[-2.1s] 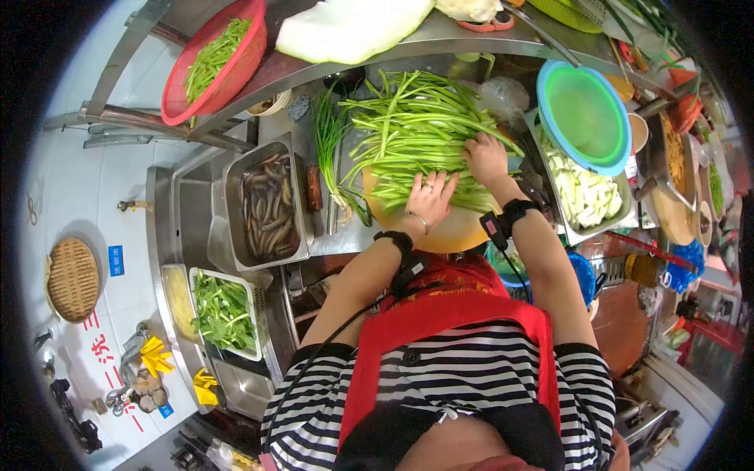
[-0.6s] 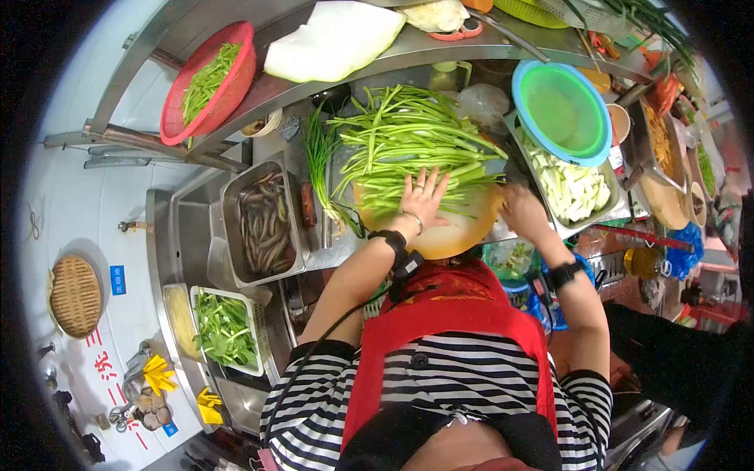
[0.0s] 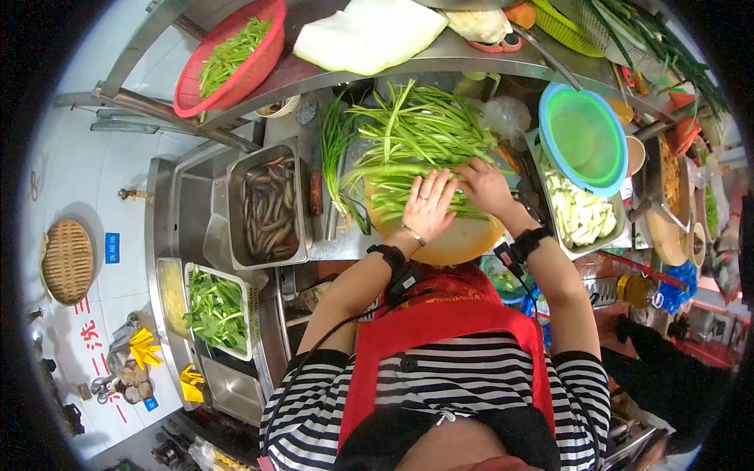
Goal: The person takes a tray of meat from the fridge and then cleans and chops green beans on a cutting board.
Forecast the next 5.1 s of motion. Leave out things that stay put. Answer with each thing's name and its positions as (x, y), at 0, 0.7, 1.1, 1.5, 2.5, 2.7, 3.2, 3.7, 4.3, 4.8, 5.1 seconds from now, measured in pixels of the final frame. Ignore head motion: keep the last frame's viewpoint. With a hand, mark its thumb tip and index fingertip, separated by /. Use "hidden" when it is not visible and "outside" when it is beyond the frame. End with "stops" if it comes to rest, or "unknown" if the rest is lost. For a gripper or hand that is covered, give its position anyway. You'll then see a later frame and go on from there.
bunch of long green stalks: (422, 151) (425, 151) (436, 166) (429, 157) (430, 150) (428, 151) (428, 155) (433, 160) (437, 161) (419, 154) (406, 148)
left hand: (453, 216)/(453, 183) (487, 188)/(504, 170) (489, 252)/(487, 249) (468, 192)/(467, 182) (408, 148)/(407, 150) (429, 155)/(425, 157) (472, 193)/(486, 183) (463, 218)/(462, 212) (443, 190)/(443, 172) (451, 233)/(453, 188) (443, 221)/(449, 185)
right hand: (468, 174)/(470, 160) (518, 214)/(514, 212) (502, 256)/(506, 260) (528, 281)/(533, 280) (471, 144)/(483, 139) (489, 138)/(490, 139) (495, 205)/(489, 197) (490, 255)/(498, 255) (502, 241)/(506, 235) (448, 167)/(452, 165) (422, 150)/(426, 145)

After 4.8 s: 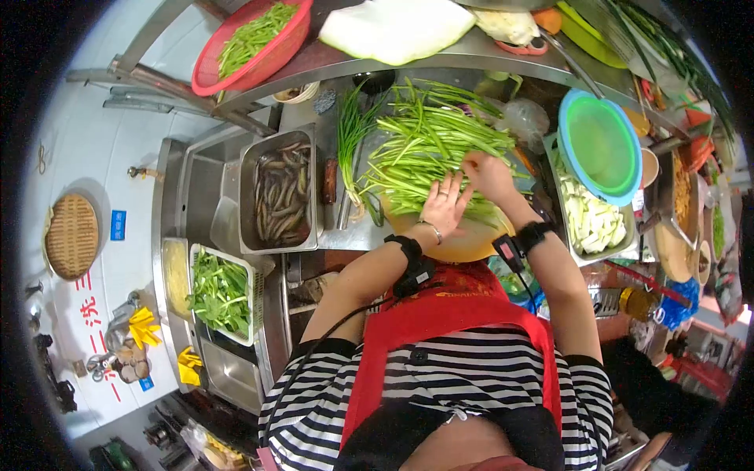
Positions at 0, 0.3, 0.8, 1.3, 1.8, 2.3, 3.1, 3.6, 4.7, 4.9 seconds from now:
bunch of long green stalks: (438, 148) (426, 142) (429, 143) (429, 146) (428, 146) (432, 148) (420, 142) (453, 158) (463, 156) (451, 164)
left hand: (464, 230)/(469, 185) (456, 218)/(466, 182) (452, 210)/(454, 179) (453, 220)/(453, 180) (451, 217)/(455, 186) (385, 152)/(377, 138) (353, 174)/(350, 167) (444, 217)/(444, 199) (480, 203)/(482, 167) (457, 233)/(468, 184)
right hand: (466, 164)/(470, 163) (440, 146)/(445, 141) (483, 183)/(476, 175) (459, 137)/(458, 133) (465, 178)/(458, 169) (446, 220)/(443, 174) (432, 189)/(442, 160) (484, 193)/(476, 198) (547, 283)/(550, 271) (535, 249)/(540, 233)

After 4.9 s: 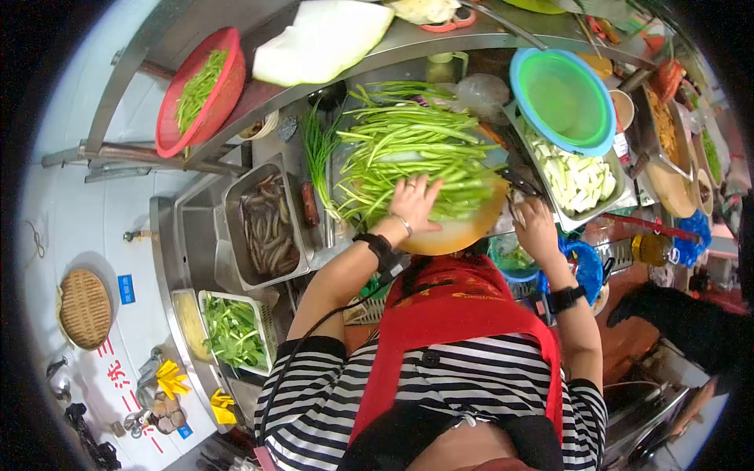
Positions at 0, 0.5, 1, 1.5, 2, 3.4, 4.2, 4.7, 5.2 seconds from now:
bunch of long green stalks: (412, 159) (407, 160) (398, 131) (407, 159) (408, 155) (407, 157) (415, 142) (406, 147) (409, 152)
steel cleaver with dark handle: (504, 170) (496, 166) (529, 194) (520, 209) (471, 174) (500, 184) (518, 190) (484, 191) (472, 198)
left hand: (438, 225)/(437, 174) (434, 222)/(432, 180) (422, 175)/(412, 137) (435, 218)/(435, 179) (427, 230)/(433, 187) (430, 223)/(420, 189) (395, 142)/(397, 132) (424, 208)/(424, 184) (431, 221)/(420, 191)
right hand: (520, 222)/(521, 205) (509, 184)/(505, 156) (540, 227)/(541, 208) (534, 251)/(534, 238) (512, 207)/(512, 189) (519, 245)/(528, 230) (526, 251)/(536, 239) (512, 241)/(521, 229) (505, 244)/(511, 230)

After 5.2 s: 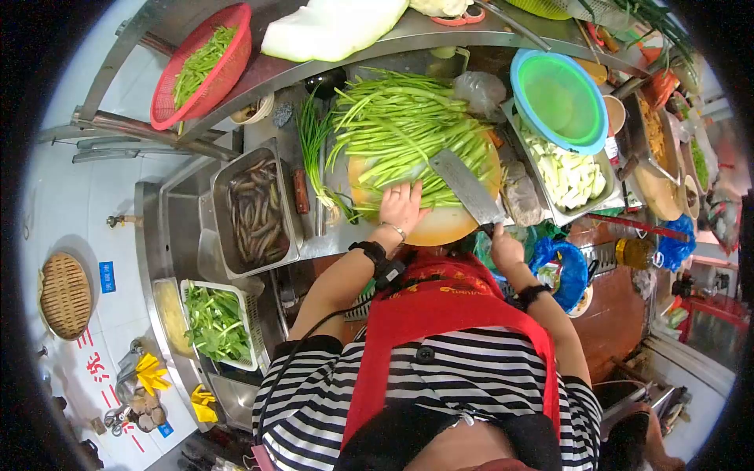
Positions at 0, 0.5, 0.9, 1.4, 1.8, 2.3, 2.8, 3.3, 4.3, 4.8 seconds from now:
steel cleaver with dark handle: (467, 191) (456, 193) (458, 191) (439, 204) (449, 199) (431, 212) (464, 190) (511, 240) (503, 186) (487, 166)
left hand: (426, 211)/(417, 181) (416, 214)/(403, 183) (425, 209)/(407, 176) (399, 220)/(377, 190) (397, 222)/(379, 194) (392, 223)/(373, 195) (380, 223)/(376, 196) (403, 156)/(407, 139) (422, 216)/(404, 169) (419, 209)/(405, 172)
right hand: (498, 237)/(504, 223) (496, 240)/(498, 226) (497, 239)/(499, 225) (484, 243)/(485, 229) (493, 240)/(494, 229) (485, 250)/(485, 237) (509, 234)/(510, 224) (553, 285)/(553, 271) (534, 247)/(538, 232) (509, 228)/(516, 216)

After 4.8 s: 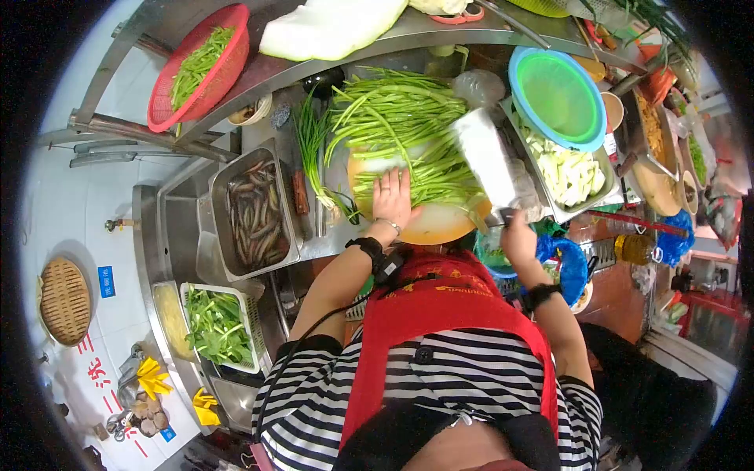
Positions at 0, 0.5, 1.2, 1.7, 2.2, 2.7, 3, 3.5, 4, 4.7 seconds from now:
steel cleaver with dark handle: (487, 164) (526, 156) (476, 179) (455, 174) (435, 178) (460, 161) (462, 163) (429, 191) (413, 193) (442, 175)
left hand: (420, 208)/(405, 171) (468, 218)/(472, 213) (385, 147)/(393, 139) (393, 208)/(400, 191) (410, 221)/(391, 204) (404, 192)/(397, 189) (417, 225)/(412, 217) (377, 203)/(356, 184) (356, 208)/(353, 196) (395, 228)/(361, 198)
right hand: (510, 225)/(517, 214) (530, 224)/(538, 214) (511, 231)/(514, 218) (492, 229)/(497, 214) (481, 227)/(483, 213) (494, 221)/(499, 207) (495, 223)/(501, 210) (478, 229)/(479, 214) (471, 226)/(469, 218) (487, 227)/(487, 216)

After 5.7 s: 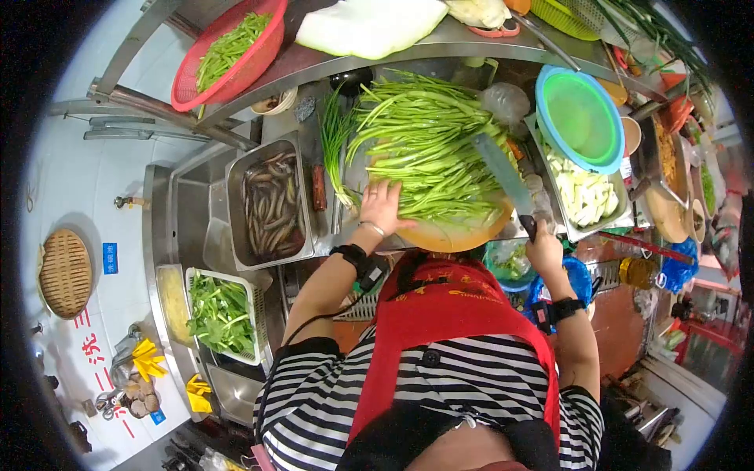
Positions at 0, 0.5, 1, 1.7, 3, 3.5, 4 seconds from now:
bunch of long green stalks: (426, 148) (437, 153) (430, 149) (433, 151) (424, 163) (426, 159) (433, 145)
steel cleaver with dark handle: (505, 177) (526, 181) (488, 187) (449, 192) (512, 195) (517, 192) (537, 199)
left hand: (414, 219)/(397, 181) (394, 161)/(394, 152) (412, 190)/(408, 180) (386, 205)/(384, 200) (401, 200)/(398, 197) (410, 193)/(408, 187) (464, 213)/(476, 164)
right hand: (532, 241)/(538, 225) (532, 249)/(540, 237) (522, 238)/(525, 226) (495, 248)/(500, 235) (507, 257)/(512, 250) (511, 256)/(515, 248) (525, 262)/(529, 254)

